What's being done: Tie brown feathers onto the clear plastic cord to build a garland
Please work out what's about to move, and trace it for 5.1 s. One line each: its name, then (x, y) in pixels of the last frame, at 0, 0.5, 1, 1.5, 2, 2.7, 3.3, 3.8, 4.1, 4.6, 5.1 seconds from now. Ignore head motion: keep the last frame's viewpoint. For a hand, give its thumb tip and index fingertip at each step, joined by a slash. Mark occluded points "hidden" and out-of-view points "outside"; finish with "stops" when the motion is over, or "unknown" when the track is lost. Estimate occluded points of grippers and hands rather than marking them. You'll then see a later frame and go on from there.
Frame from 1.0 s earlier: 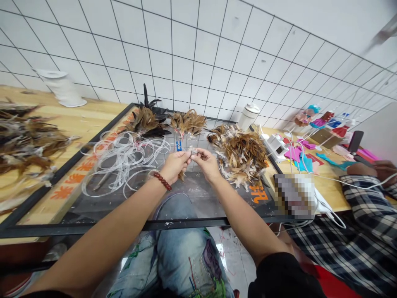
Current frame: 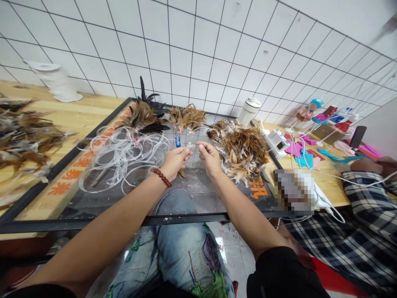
small brown feather bunch: (185, 160) (185, 163) (187, 161) (187, 161) (186, 159) (174, 155) (185, 166) (185, 160) (186, 161) (183, 163) (183, 161)
left hand: (194, 149)/(192, 154) (195, 152)/(195, 158) (194, 153)/(195, 158) (192, 153)/(191, 160) (189, 152)/(191, 157) (173, 139)/(175, 142) (198, 152)/(195, 157) (192, 152)/(193, 157) (193, 153)/(194, 159) (193, 148)/(190, 155) (192, 146)/(190, 152)

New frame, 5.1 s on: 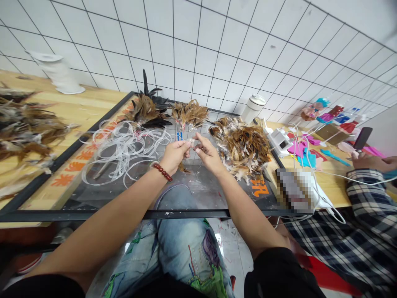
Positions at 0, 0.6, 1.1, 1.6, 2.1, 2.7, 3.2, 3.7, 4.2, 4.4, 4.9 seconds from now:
small brown feather bunch: (185, 156) (186, 159) (189, 161) (160, 142) (160, 139) (183, 153) (190, 153) (196, 152) (184, 154) (183, 153) (187, 160)
left hand: (194, 142)/(193, 148) (198, 148)/(197, 153) (200, 149)/(199, 155) (154, 127)/(158, 131) (154, 127)/(158, 131) (188, 144)/(188, 149) (195, 145)/(195, 152) (199, 153)/(198, 160) (189, 137)/(189, 145) (190, 138)/(188, 144) (196, 147)/(191, 153)
right hand: (194, 149)/(191, 136) (198, 145)/(193, 142) (200, 144)/(198, 147) (187, 132)/(185, 133) (190, 124)/(187, 125) (202, 145)/(197, 146) (202, 146)/(199, 149) (199, 145)/(195, 148) (192, 146)/(190, 145) (193, 144)/(193, 146) (199, 142)/(200, 142)

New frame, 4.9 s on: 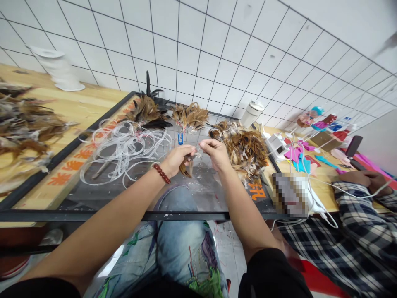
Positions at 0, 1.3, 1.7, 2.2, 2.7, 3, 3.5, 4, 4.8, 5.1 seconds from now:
small brown feather bunch: (187, 162) (193, 156) (186, 160) (185, 150) (191, 156) (193, 156) (189, 150) (194, 151) stops
left hand: (197, 149)/(192, 156) (198, 152)/(197, 159) (197, 150)/(195, 150) (193, 146)/(194, 148) (189, 145)/(194, 142) (193, 147)/(196, 145) (188, 140)/(187, 140) (197, 148)/(192, 147) (196, 146)/(192, 149) (196, 149)/(189, 148)
right hand: (200, 144)/(201, 144) (197, 146)/(199, 152) (197, 147)/(199, 149) (195, 149)/(197, 149) (194, 143)/(192, 140) (197, 142)/(196, 144) (199, 143)/(199, 146) (197, 145)/(197, 148) (197, 146)/(196, 150) (201, 147)/(201, 152)

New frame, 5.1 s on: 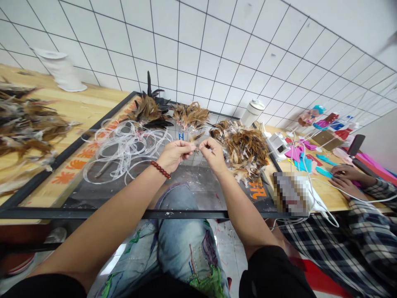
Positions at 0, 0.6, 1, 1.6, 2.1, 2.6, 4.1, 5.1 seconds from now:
small brown feather bunch: (196, 147) (195, 149) (197, 156) (198, 159) (200, 155) (197, 148) (196, 119) hidden
left hand: (197, 149)/(189, 147) (193, 151)/(193, 150) (191, 149)/(191, 148) (188, 148)/(187, 146) (177, 138)/(172, 133) (187, 147)/(193, 146) (196, 157)/(201, 153) (192, 148)/(195, 144)
right hand: (201, 146)/(202, 151) (197, 147)/(190, 143) (196, 148)/(192, 149) (198, 151)/(196, 152) (204, 145)/(202, 146) (200, 145)/(198, 144) (198, 119)/(199, 117) (221, 156)/(219, 157)

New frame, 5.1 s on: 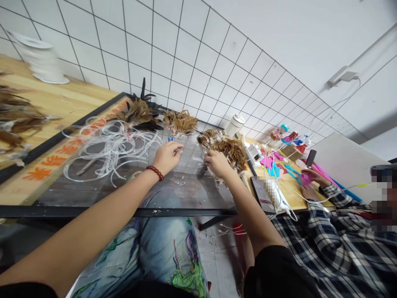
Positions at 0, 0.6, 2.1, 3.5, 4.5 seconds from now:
left hand: (181, 152)/(184, 148) (189, 150)/(188, 151) (185, 149)/(185, 152) (192, 155)/(191, 156) (180, 147)/(178, 148)
right hand: (207, 161)/(205, 162) (187, 156)/(187, 159) (213, 155)/(211, 154) (193, 160)/(187, 157) (201, 144)/(204, 148)

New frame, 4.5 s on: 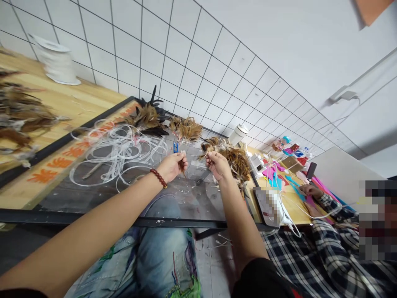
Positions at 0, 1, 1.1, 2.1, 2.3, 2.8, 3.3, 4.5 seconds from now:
small brown feather bunch: (182, 165) (185, 161) (186, 161) (191, 163) (189, 168) (191, 166) (183, 156) (185, 157)
left hand: (186, 154)/(184, 155) (192, 155)/(190, 158) (192, 156)/(191, 158) (196, 162)/(190, 169) (195, 167)/(188, 174) (194, 164)/(191, 172) (186, 154)/(186, 159) (188, 157)/(186, 157)
right hand: (208, 153)/(209, 156) (194, 158)/(198, 157) (193, 159)/(198, 158) (193, 163)/(191, 156) (193, 167)/(192, 163) (197, 161)/(196, 164) (197, 169)/(191, 168) (191, 163)/(193, 158)

